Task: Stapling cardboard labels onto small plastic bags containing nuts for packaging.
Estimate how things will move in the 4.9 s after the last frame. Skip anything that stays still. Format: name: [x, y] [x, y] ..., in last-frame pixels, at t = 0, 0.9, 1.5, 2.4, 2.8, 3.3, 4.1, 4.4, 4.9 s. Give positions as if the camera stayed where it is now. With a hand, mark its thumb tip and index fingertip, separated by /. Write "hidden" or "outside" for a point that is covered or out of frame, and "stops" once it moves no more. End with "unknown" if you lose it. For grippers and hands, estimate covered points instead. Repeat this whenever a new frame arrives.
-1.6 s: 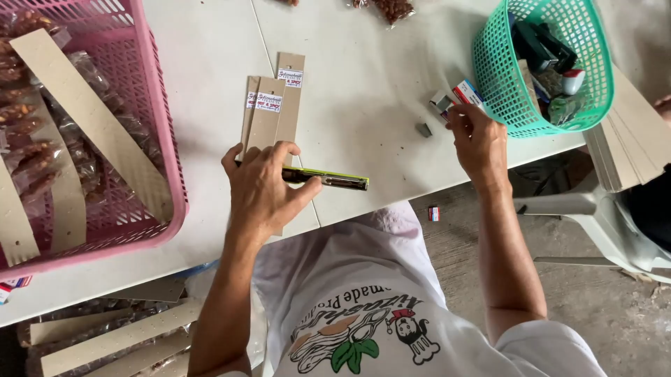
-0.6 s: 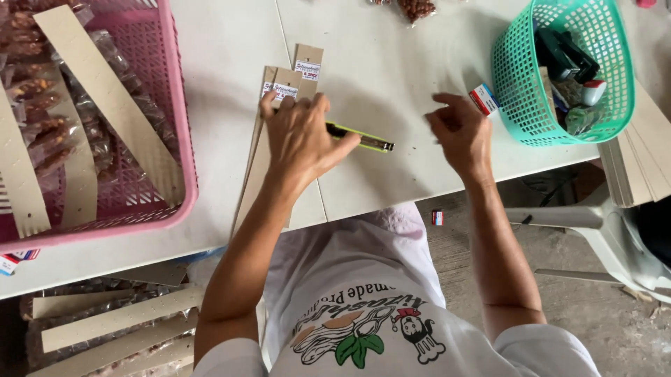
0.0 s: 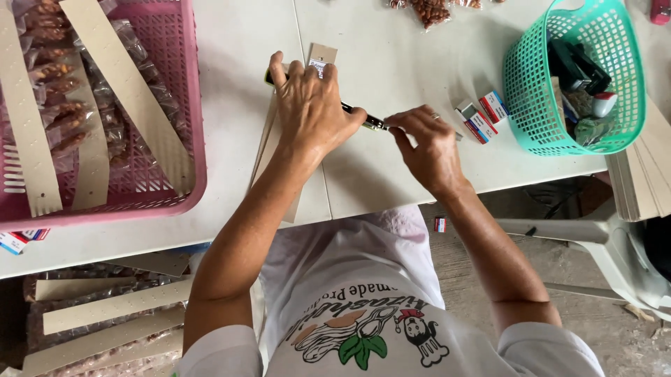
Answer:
lime green stapler: [344, 108] [333, 105] [375, 76] [407, 25] [471, 25] [431, 56] [403, 73] [431, 48] [401, 48]
labelled cardboard strip: [285, 128] [285, 128] [285, 128] [280, 102] [254, 100] [271, 44] [326, 10] [358, 9] [371, 4]
small bag of nuts: hidden hidden hidden hidden hidden [409, 84] [362, 120] [365, 114] [346, 112]
left hand: [357, 106]/[329, 81] [354, 103]/[324, 90] [389, 163]/[374, 109] [277, 160]/[253, 139] [251, 140]/[246, 125] [292, 98]/[294, 102] [338, 90]/[341, 88] [358, 93]/[357, 86] [361, 96]/[361, 112]
right hand: [393, 125]/[385, 123] [379, 94]/[365, 92] [432, 94]/[371, 47] [411, 37]/outside [447, 44]/[455, 35] [417, 64]/[419, 44] [367, 82]/[372, 73] outside/[420, 23] [399, 5]/[385, 33]

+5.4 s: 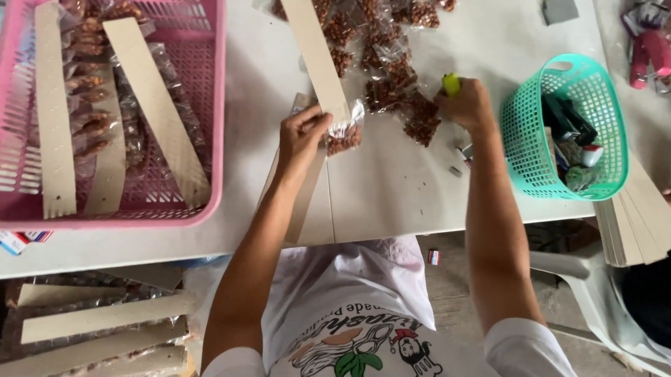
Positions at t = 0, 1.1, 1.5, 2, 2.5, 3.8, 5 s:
lime green stapler: [452, 85] [408, 94] [422, 95] [435, 82] [413, 113] [422, 54] [390, 92]
labelled cardboard strip: [315, 47] [368, 50] [416, 58] [368, 59] [342, 65] [332, 61] [375, 61]
small bag of nuts: [344, 138] [371, 153] [373, 157] [376, 162] [359, 165] [371, 183] [369, 184]
small bag of nuts: [421, 123] [374, 138] [389, 144] [381, 147] hidden [369, 168] [371, 171]
small bag of nuts: hidden hidden hidden [416, 128] [373, 140] [364, 149] [372, 158]
small bag of nuts: hidden hidden hidden hidden hidden [387, 96] [370, 140]
left hand: [331, 115]/[331, 107] [361, 116]/[362, 113] [383, 123]/[386, 118] [365, 129]/[363, 123] [346, 121]/[348, 118] [347, 131]/[342, 122] [360, 123]/[368, 124]
right hand: [440, 98]/[449, 97] [380, 110]/[391, 101] [444, 47]/[422, 71] [406, 78]/[412, 91] [383, 138]/[391, 122] [406, 62]/[413, 60] [398, 45]/[390, 80]

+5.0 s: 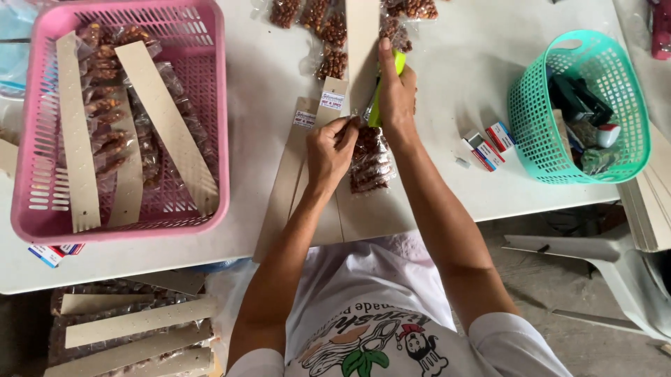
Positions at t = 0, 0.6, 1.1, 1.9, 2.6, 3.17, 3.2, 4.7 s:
lime green stapler: [383, 91] [422, 70] [391, 92] [381, 92] [411, 88] [382, 80] [383, 80] [393, 71]
labelled cardboard strip: [362, 63] [330, 83] [343, 80] [363, 74] [322, 93] [337, 87] stops
small bag of nuts: [369, 183] [374, 196] [374, 196] [373, 195] [376, 196] [374, 199] [374, 199] [379, 207]
small bag of nuts: [370, 171] [371, 182] [370, 183] [370, 183] [371, 183] [370, 186] [370, 186] [376, 192]
small bag of nuts: [370, 158] [365, 167] [366, 170] [366, 170] [365, 170] [366, 173] [367, 173] [371, 179]
small bag of nuts: [367, 140] [357, 148] [363, 156] [361, 156] [359, 157] [363, 160] [363, 160] [367, 165]
small bag of nuts: hidden [399, 100] [357, 138] [368, 143] [350, 138] [359, 149] [359, 149] [363, 153]
small bag of nuts: hidden [375, 97] [375, 97] [375, 97] [375, 97] [353, 131] [354, 131] [360, 140]
left hand: [356, 124]/[364, 125] [339, 131]/[332, 123] [332, 122]/[339, 121] [357, 124]/[363, 124] [325, 118]/[328, 117] [335, 112]/[340, 113] [334, 111]/[339, 113] [320, 110]/[331, 116]
right hand: [385, 43]/[382, 78] [421, 85]/[422, 81] [365, 114]/[366, 93] [387, 40]/[386, 78] [399, 101]/[405, 96] [354, 100]/[361, 83] [355, 99]/[361, 83] [365, 93]/[367, 73]

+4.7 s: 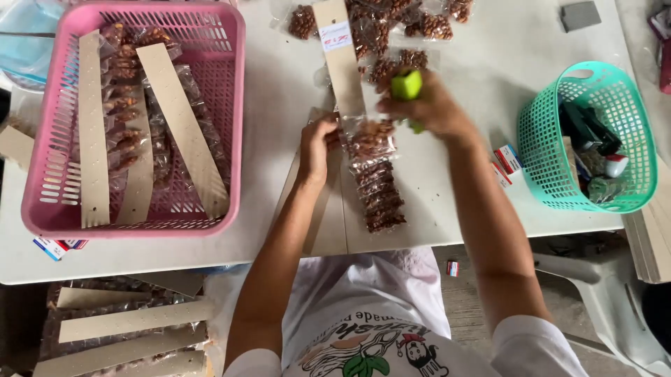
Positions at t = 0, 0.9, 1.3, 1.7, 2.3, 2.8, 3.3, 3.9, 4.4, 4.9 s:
lime green stapler: [408, 89] [391, 65] [436, 57] [442, 68] [395, 86] [390, 81] [351, 59] [389, 104] [431, 76] [394, 58]
labelled cardboard strip: [352, 105] [362, 100] [346, 134] [352, 130] [354, 122] [373, 118] [342, 147] [358, 138] [367, 134] [372, 140]
small bag of nuts: [386, 221] [388, 220] [395, 231] [394, 230] [395, 229] [395, 229] [402, 235] stops
small bag of nuts: [383, 206] [386, 207] [390, 217] [390, 216] [391, 216] [392, 214] [394, 221] [393, 222] [395, 222] [399, 223]
small bag of nuts: [379, 193] [384, 194] [385, 203] [384, 202] [385, 201] [388, 200] [386, 206] [387, 208] [390, 208] [395, 212]
small bag of nuts: [375, 179] [380, 180] [379, 189] [378, 188] [380, 187] [384, 186] [378, 194] [381, 195] [385, 195] [389, 199]
small bag of nuts: [372, 167] [373, 174] [373, 176] [373, 175] [375, 175] [381, 172] [369, 182] [375, 183] [380, 182] [383, 186]
small bag of nuts: [370, 154] [368, 160] [367, 163] [367, 161] [370, 163] [380, 160] [361, 171] [371, 169] [376, 168] [377, 174]
small bag of nuts: [372, 134] [372, 139] [358, 144] [359, 142] [366, 151] [379, 148] [352, 158] [365, 157] [373, 155] [371, 161]
small bag of nuts: hidden hidden [411, 64] [391, 89] [361, 133] [378, 133] [343, 144] [360, 143] [370, 142] [367, 147]
small bag of nuts: hidden hidden hidden hidden hidden hidden [345, 83] [357, 122] [366, 123] [375, 129]
left hand: [333, 122]/[343, 128] [360, 123]/[365, 115] [341, 126]/[344, 127] [339, 126]/[344, 114] [342, 112]/[349, 116] [364, 119]/[369, 116] [319, 129]/[322, 145] [326, 116]/[336, 104] [349, 103]/[356, 112] [361, 108]/[366, 121]
right hand: [379, 109]/[382, 90] [384, 32]/[370, 59] [424, 72]/[432, 70] [412, 81]/[418, 72] [367, 105]/[373, 88] [401, 27]/[398, 65] [339, 68]/[354, 24] [358, 127]/[365, 112] [420, 55]/[405, 58] [391, 23]/[380, 47]

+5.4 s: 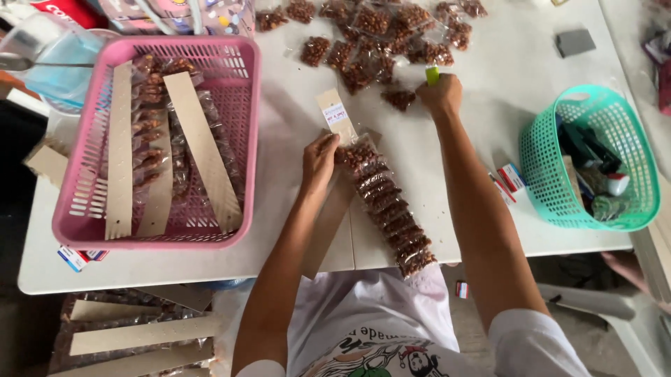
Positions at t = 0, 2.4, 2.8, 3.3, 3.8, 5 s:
lime green stapler: [433, 76] [394, 127] [342, 47] [272, 32] [343, 74] [359, 79]
labelled cardboard strip: [369, 176] [166, 158] stops
labelled cardboard strip: [333, 209] [333, 209] [333, 209] [333, 209] [333, 209] [338, 194]
labelled cardboard strip: hidden [303, 192] [299, 188] [286, 182] [283, 187] [288, 209]
small bag of nuts: [399, 98] [172, 55] stops
left hand: [337, 137]/[342, 145] [327, 225]/[310, 192] [334, 220]/[313, 191] [320, 219]/[298, 189] [317, 214]/[296, 187] [328, 225]/[314, 181]
right hand: [426, 87]/[431, 89] [374, 140]/[377, 126] [339, 52]/[340, 40] [279, 38]/[264, 13] [338, 80]/[335, 51] [362, 89]/[367, 77]

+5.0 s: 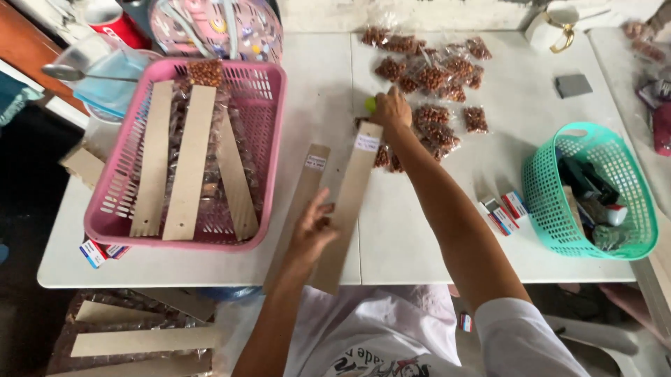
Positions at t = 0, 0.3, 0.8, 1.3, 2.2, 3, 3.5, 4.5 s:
lime green stapler: [371, 105] [379, 116] [436, 127] [426, 155] [427, 149] [434, 162] [427, 151] [444, 150]
labelled cardboard strip: [347, 207] [364, 184] [321, 110] [377, 105] [415, 110] [347, 109] [376, 103] [436, 116]
small bag of nuts: hidden hidden [404, 138] [396, 197] [404, 192] [368, 188] [397, 202] hidden
small bag of nuts: hidden hidden hidden hidden hidden [409, 161] [393, 187] [418, 195]
left hand: [337, 233]/[327, 191] [358, 224]/[352, 198] [335, 155]/[331, 143] [375, 145]/[368, 126] [395, 174]/[392, 185] [358, 171]/[358, 162] [376, 176]/[382, 171] [410, 183]/[413, 177]
right hand: [374, 114]/[379, 103] [384, 125]/[382, 111] [404, 146]/[406, 136] [395, 170]/[404, 160] [436, 110]/[429, 134] [418, 172]/[433, 161] [401, 166]/[407, 160] [454, 115]/[439, 138]

